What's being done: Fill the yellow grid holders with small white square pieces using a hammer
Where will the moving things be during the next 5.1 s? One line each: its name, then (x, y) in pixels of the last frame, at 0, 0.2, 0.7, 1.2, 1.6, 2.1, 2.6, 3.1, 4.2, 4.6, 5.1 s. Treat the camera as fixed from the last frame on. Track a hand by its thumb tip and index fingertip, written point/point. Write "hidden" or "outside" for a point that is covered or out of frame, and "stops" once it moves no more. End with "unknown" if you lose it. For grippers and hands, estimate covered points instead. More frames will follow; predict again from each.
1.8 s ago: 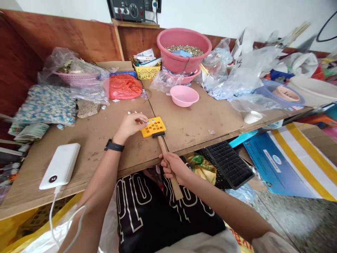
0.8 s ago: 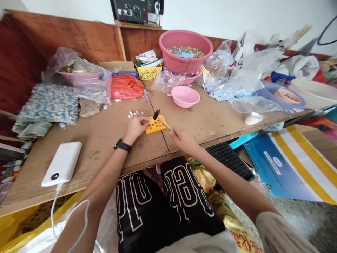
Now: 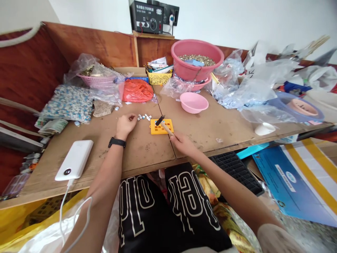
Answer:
small hammer with wooden handle: (168, 131) (173, 133) (179, 134) (181, 133) (179, 133) (173, 130) (169, 132) (174, 132) (177, 133) (177, 132) (169, 133)
small white square piece: hidden (140, 117) (141, 116) (157, 124) (155, 125) hidden hidden hidden hidden hidden hidden
small white square piece: hidden hidden hidden hidden hidden hidden (144, 116) (151, 117) (157, 127) (157, 127) hidden
left hand: (136, 118)/(137, 119) (140, 120)/(140, 119) (143, 120)/(144, 118) (157, 125)/(158, 126) (155, 126)/(157, 127) (155, 127)/(157, 125) (142, 117)/(145, 117) (149, 119)/(151, 119) (157, 129)/(158, 130) (159, 130)/(157, 129) (144, 118)/(144, 120)
right hand: (171, 138)/(172, 142) (173, 137)/(174, 142) (176, 134)/(176, 139) (178, 133)/(177, 138) (177, 134)/(176, 140) (176, 136)/(178, 141) (171, 137)/(172, 142) (172, 134)/(173, 140) (174, 133)/(174, 139) (175, 134)/(175, 139) (173, 140)/(175, 142)

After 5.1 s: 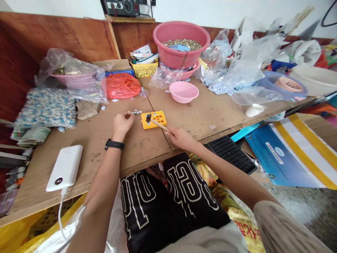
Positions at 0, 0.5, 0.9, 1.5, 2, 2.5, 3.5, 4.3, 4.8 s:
small hammer with wooden handle: (161, 126) (169, 125) (170, 125) (171, 126) (171, 126) (171, 125) (171, 124) (168, 129) (171, 129)
yellow grid holder: (154, 119) (154, 119) (154, 119) (154, 121) (152, 124) (153, 129) stops
small white square piece: (132, 113) (139, 112) (137, 112) (149, 119) (149, 121) (150, 128) hidden hidden hidden
small white square piece: hidden hidden hidden hidden hidden hidden (137, 113) (135, 113) (152, 125)
left hand: (134, 115)/(135, 117) (139, 111)/(139, 113) (137, 116)/(138, 116) (150, 120)/(151, 121) (149, 124)/(148, 126) (149, 130)/(148, 132) (140, 116)/(140, 116) (138, 116)/(137, 116) (156, 128)/(151, 128)
right hand: (166, 133)/(169, 135) (168, 128)/(169, 134) (169, 127)/(170, 133) (170, 127)/(170, 133) (169, 127)/(170, 133) (170, 127)/(171, 132) (173, 134)/(175, 138) (168, 132)/(170, 138) (169, 130)/(171, 137)

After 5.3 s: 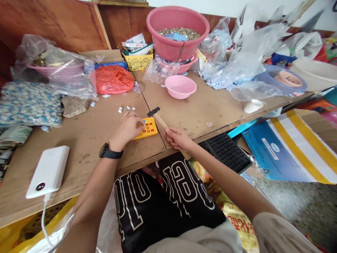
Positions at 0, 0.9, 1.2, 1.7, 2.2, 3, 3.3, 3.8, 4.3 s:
small white square piece: hidden (112, 110) (113, 109) (124, 112) (146, 126) hidden hidden hidden hidden
small white square piece: hidden hidden hidden hidden hidden (121, 109) (118, 107) (128, 112) (145, 124)
left hand: (143, 126)/(143, 126) (115, 111)/(118, 111) (116, 111)/(116, 110) (125, 116)/(128, 113) (147, 128)/(148, 128) (123, 112)/(121, 107) (119, 105)/(118, 106) (129, 111)/(127, 112) (149, 127)/(148, 128)
right hand: (163, 129)/(165, 135) (162, 136)/(167, 141) (163, 130)/(165, 136) (165, 129)/(166, 135) (166, 128)/(167, 134) (164, 136)/(170, 141) (164, 130)/(166, 136) (166, 129)/(167, 135) (167, 128)/(168, 134)

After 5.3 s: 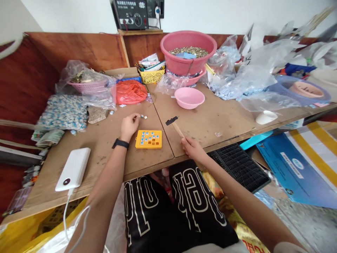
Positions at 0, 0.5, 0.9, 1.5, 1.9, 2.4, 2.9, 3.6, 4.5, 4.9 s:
small hammer with wooden handle: (181, 134) (181, 135) (183, 137) (162, 166) (183, 172) (188, 170) (182, 151) (178, 135) stops
yellow grid holder: (149, 139) (149, 139) (149, 139) (149, 126) (149, 126) (149, 126) (149, 128) stops
small white square piece: (142, 116) (145, 119) (148, 122) (153, 124) (151, 123) (152, 122) (153, 125) hidden hidden hidden
small white square piece: (145, 117) (145, 117) (145, 117) (145, 117) (145, 117) (145, 117) (145, 117) (145, 117) (147, 116) (151, 125)
left hand: (139, 117)/(141, 118) (146, 119)/(148, 119) (149, 122)/(150, 123) (156, 126)/(155, 128) (153, 123)/(154, 124) (151, 125)/(152, 125) (152, 127)/(152, 126) (135, 116)/(136, 116) (149, 117)/(148, 119) (151, 128)/(150, 129)
right hand: (180, 139)/(182, 145) (180, 137)/(181, 144) (180, 142)/(182, 148) (155, 154)/(157, 162) (178, 165)/(177, 170) (184, 163)/(182, 168) (179, 155)/(183, 160) (174, 133)/(175, 138) stops

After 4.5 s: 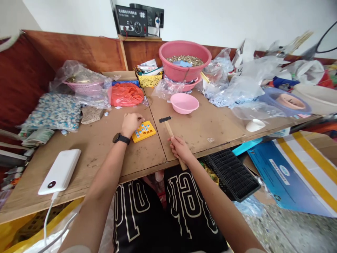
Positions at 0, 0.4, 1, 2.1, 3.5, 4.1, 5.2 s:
small hammer with wooden handle: (173, 138) (173, 137) (173, 138) (175, 136) (184, 135) stops
small white square piece: (143, 119) (145, 128) (146, 128) hidden hidden hidden hidden
small white square piece: hidden hidden hidden hidden hidden (107, 116) (144, 121)
left hand: (144, 121)/(144, 122) (146, 131)/(145, 132) (146, 132)/(147, 133) (129, 119)/(130, 122) (120, 123)/(120, 122) (120, 122)/(120, 122) (146, 120)/(143, 125)
right hand: (169, 136)/(169, 141) (170, 135)/(169, 140) (170, 136)/(169, 141) (170, 134)/(171, 137) (181, 134)/(181, 134) stops

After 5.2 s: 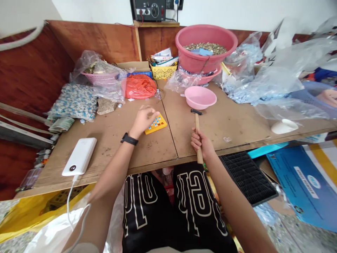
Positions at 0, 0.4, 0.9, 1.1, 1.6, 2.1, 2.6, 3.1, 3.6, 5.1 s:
small hammer with wooden handle: (198, 131) (198, 131) (186, 137) (182, 137) (180, 140) (185, 137) (186, 136) (187, 136) stops
small white square piece: (156, 114) (165, 125) (158, 119) hidden hidden hidden hidden hidden hidden hidden
left hand: (159, 113)/(155, 117) (168, 133)/(166, 134) (162, 123)/(161, 118) (161, 123)/(159, 117) (161, 122)/(158, 116) (160, 122)/(158, 116) (166, 133)/(166, 120) (165, 134)/(167, 121) (165, 133)/(168, 120) (124, 110)/(125, 109)
right hand: (195, 129)/(195, 129) (195, 128)/(195, 129) (188, 144)/(191, 149) (187, 144)/(188, 148) (184, 147)/(186, 149) (185, 142)/(188, 148) stops

